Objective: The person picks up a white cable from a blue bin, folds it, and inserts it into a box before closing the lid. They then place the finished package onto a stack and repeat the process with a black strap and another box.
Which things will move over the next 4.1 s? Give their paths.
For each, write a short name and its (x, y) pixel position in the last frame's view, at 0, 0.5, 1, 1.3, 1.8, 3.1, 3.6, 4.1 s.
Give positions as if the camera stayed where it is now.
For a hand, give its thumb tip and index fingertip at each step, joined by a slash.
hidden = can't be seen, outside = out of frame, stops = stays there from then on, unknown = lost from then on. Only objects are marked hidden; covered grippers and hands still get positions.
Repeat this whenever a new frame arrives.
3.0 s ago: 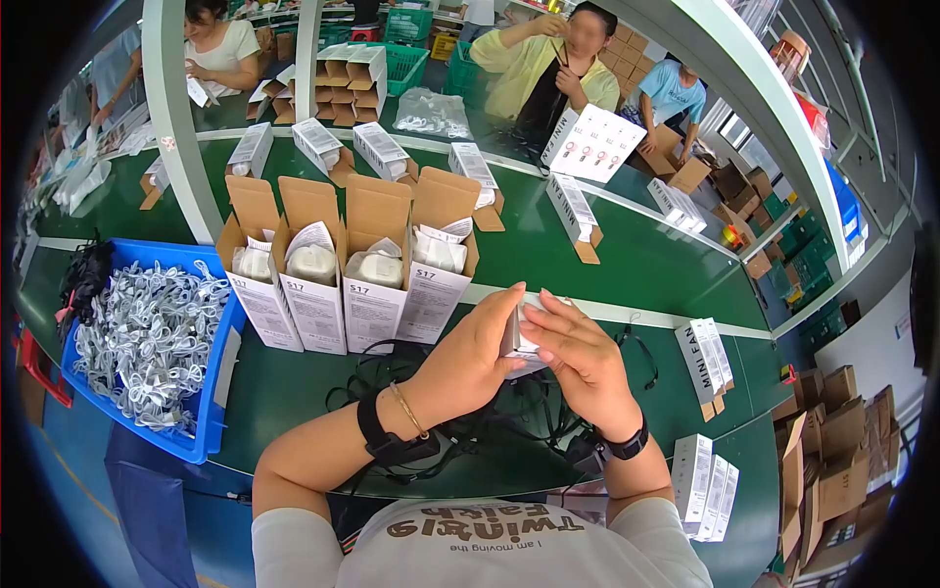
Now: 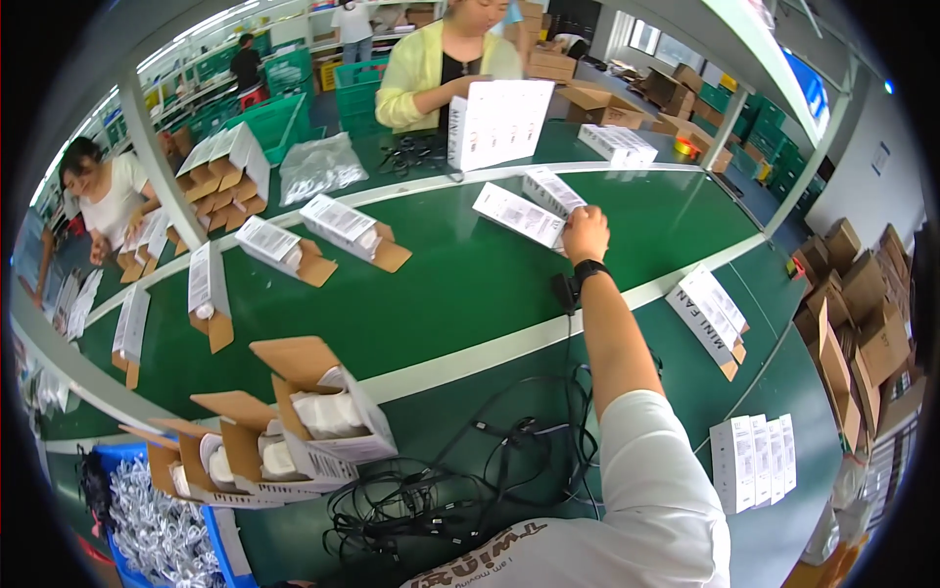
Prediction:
white mini fan box: (554, 194) (571, 197) (620, 214) (719, 253) (723, 311) stops
white mini fan box: (519, 216) (534, 219) (612, 237) (708, 275) (711, 355) stops
black strap: hidden hidden hidden hidden (446, 573) (216, 495) (544, 578) (431, 478)
right hand: (568, 218)/(575, 217) (576, 228)/(574, 228) (658, 225)/(652, 212) (742, 274)/(740, 261) (773, 299)/(774, 282) (445, 420)/(429, 418) outside (728, 301)/(701, 281)

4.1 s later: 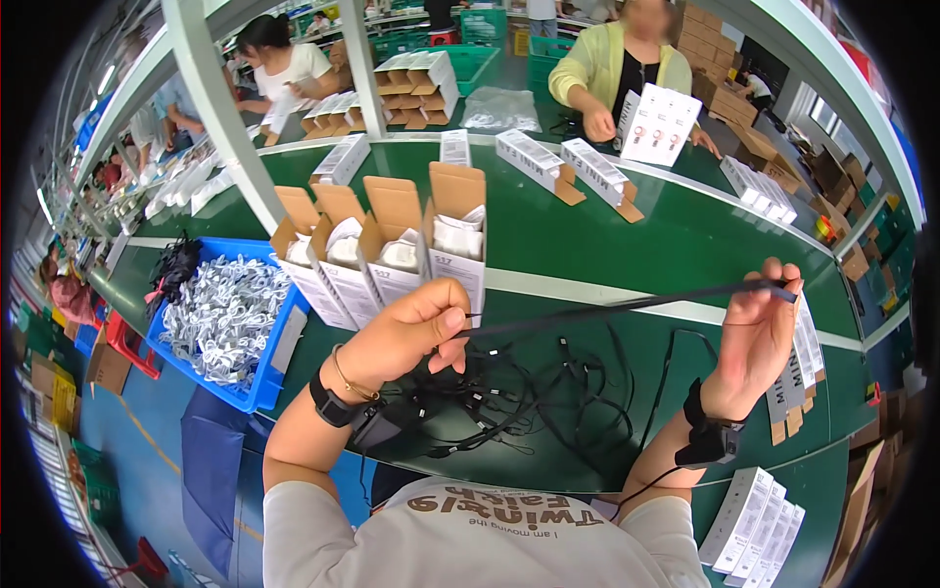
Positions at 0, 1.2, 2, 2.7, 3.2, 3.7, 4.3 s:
white mini fan box: (458, 253) (458, 253) (458, 253) (458, 253) (458, 253) (458, 253) (495, 263)
black strap: (624, 306) (611, 302) (534, 315) (486, 329) (501, 355) (491, 314) (487, 289)
coiled white cable: hidden hidden (278, 246) (488, 293) (476, 355) (509, 314) (475, 284)
left hand: (461, 312)/(463, 328) (262, 281)/(267, 275) (265, 264)/(268, 252) (474, 316)/(477, 299) (479, 354)/(485, 336) (477, 341)/(487, 340) (493, 314)/(448, 240)
right hand: (801, 288)/(789, 267) (638, 285)/(615, 286) (538, 324)/(517, 305) (494, 357)/(495, 343) (504, 370)/(510, 355) (487, 326)/(470, 276) (494, 298)/(486, 280)

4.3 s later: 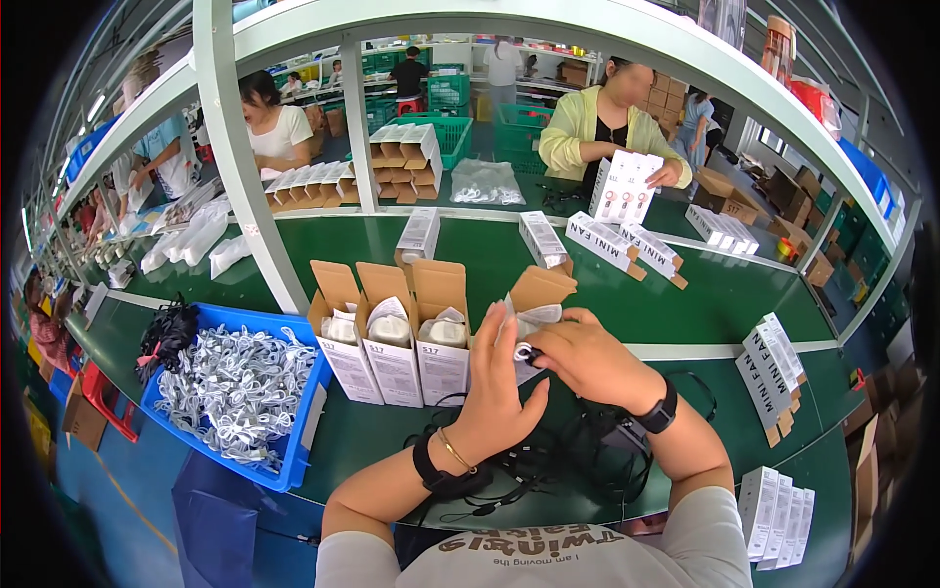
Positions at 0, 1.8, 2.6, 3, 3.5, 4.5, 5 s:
white mini fan box: (532, 332) (563, 361) (566, 371) (555, 370) (547, 370) (540, 364) (609, 375)
left hand: (541, 378)/(510, 314) (564, 400)/(535, 329) (555, 396)/(551, 333) (551, 398)/(534, 338) (543, 397)/(529, 332) (543, 396)/(530, 332) (554, 409)/(555, 352)
right hand: (541, 364)/(533, 348) (581, 402)/(563, 387) (596, 343)/(586, 326) (586, 377)/(563, 351) (560, 382)/(546, 355) (554, 394)/(534, 363) (595, 357)/(621, 323)

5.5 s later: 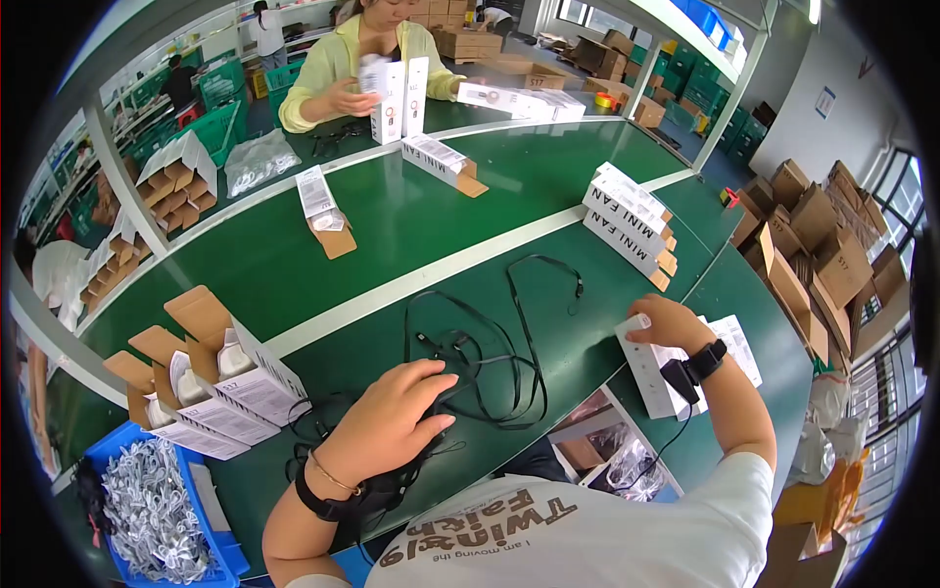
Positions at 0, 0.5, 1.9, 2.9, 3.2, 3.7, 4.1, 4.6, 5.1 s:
white mini fan box: (438, 160) (438, 160) (438, 160) (477, 152) (425, 169) (410, 161) (350, 188) (338, 308) (332, 325)
white mini fan box: (319, 201) (319, 201) (319, 201) (319, 201) (319, 201) (380, 183) (343, 238) (265, 333) (284, 361)
black strap: hidden hidden (393, 271) (298, 324) (321, 367) (243, 383) (173, 395) (230, 473) (329, 386)
left hand: (448, 423)/(453, 381) (429, 420)/(427, 381) (274, 359)/(276, 344) (295, 390)/(288, 374) (324, 405)/(319, 370) (342, 420)/(336, 392) (168, 412)/(148, 398) (205, 437)/(203, 432) (294, 449)/(283, 434)
right hand: (631, 338)/(634, 318) (526, 343)/(529, 328) (563, 163)/(524, 172) (489, 173)/(489, 164) (443, 199)/(442, 193) (426, 181)/(436, 177) (409, 158)/(405, 147) (328, 276)/(300, 270) (385, 383)/(377, 370)

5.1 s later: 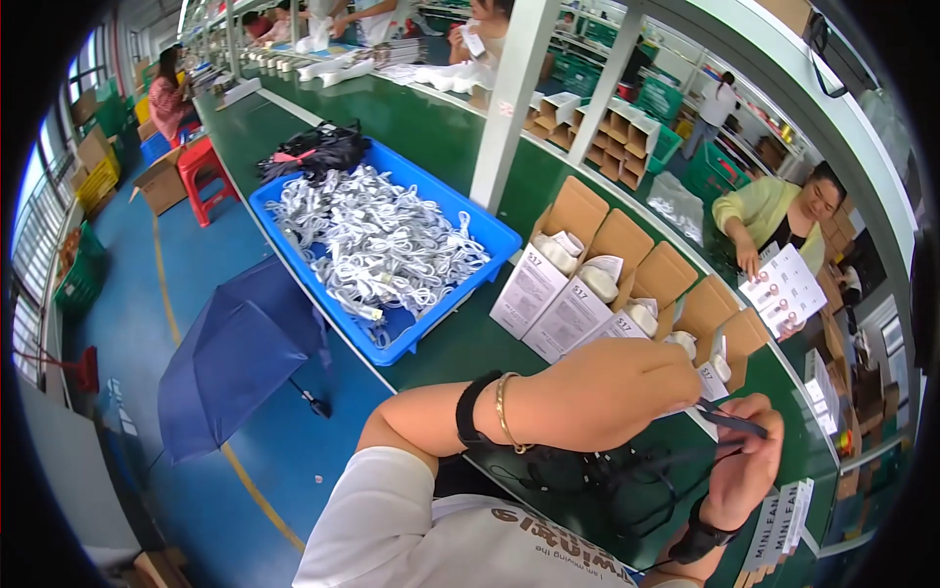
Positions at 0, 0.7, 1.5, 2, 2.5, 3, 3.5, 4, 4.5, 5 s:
black strap: (731, 422) (778, 436) (741, 416) (715, 421) (703, 412) (696, 406) (693, 403) (686, 400) (703, 440) (697, 442)
coiled white cable: hidden hidden hidden hidden hidden hidden (419, 199) (479, 212) (716, 456) (706, 459)
left hand: (659, 413)/(679, 404) (351, 269)/(354, 263) (351, 246)/(358, 236) (372, 205)/(369, 206) (387, 239)/(380, 232) (376, 237)/(380, 235) (409, 198)/(407, 191) (462, 215)/(458, 212) (706, 460)/(729, 443) (686, 454)/(695, 444)
right hand: (751, 452)/(733, 440) (785, 439)/(789, 404) (737, 420)/(741, 408) (715, 422)/(717, 418) (707, 412)/(709, 407) (701, 408)/(701, 403) (699, 405)/(697, 402) (688, 404)/(689, 400) (694, 426)/(702, 420) (680, 425)/(688, 406)

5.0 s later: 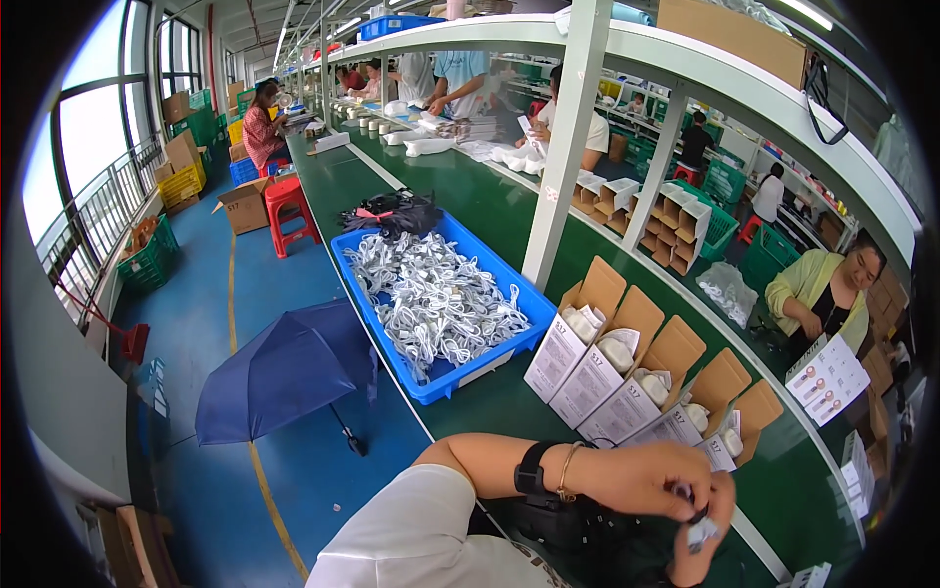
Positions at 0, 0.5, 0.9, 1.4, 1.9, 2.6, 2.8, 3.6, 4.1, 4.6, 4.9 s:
white mini fan box: (724, 444) (724, 444) (724, 444) (736, 446) (696, 513) (660, 521) (658, 520) (683, 514) (671, 509) (669, 510) (683, 510)
black strap: (693, 512) (701, 512) (710, 473) (737, 454) hidden hidden hidden hidden hidden hidden hidden
coiled white cable: (701, 529) (706, 519) (727, 478) (739, 446) (719, 519) hidden hidden hidden hidden hidden hidden
left hand: (675, 518)/(686, 508) (673, 529)/(687, 518) (676, 494)/(691, 489) (694, 501)/(729, 474) (692, 519)/(744, 460) (695, 529)/(742, 445) (695, 530)/(743, 446) (689, 530)/(740, 488) (698, 521)/(728, 471) (694, 523)/(733, 462) (691, 523)/(730, 479)
right hand: (683, 497)/(694, 480) (710, 504)/(710, 487) (726, 487)/(720, 446) (742, 463)/(760, 434) (721, 529)/(726, 510) (725, 512)/(731, 489) (727, 512)/(733, 489) (754, 497)/(745, 484) (717, 513)/(728, 482) (719, 511)/(719, 484) (690, 528)/(719, 494)

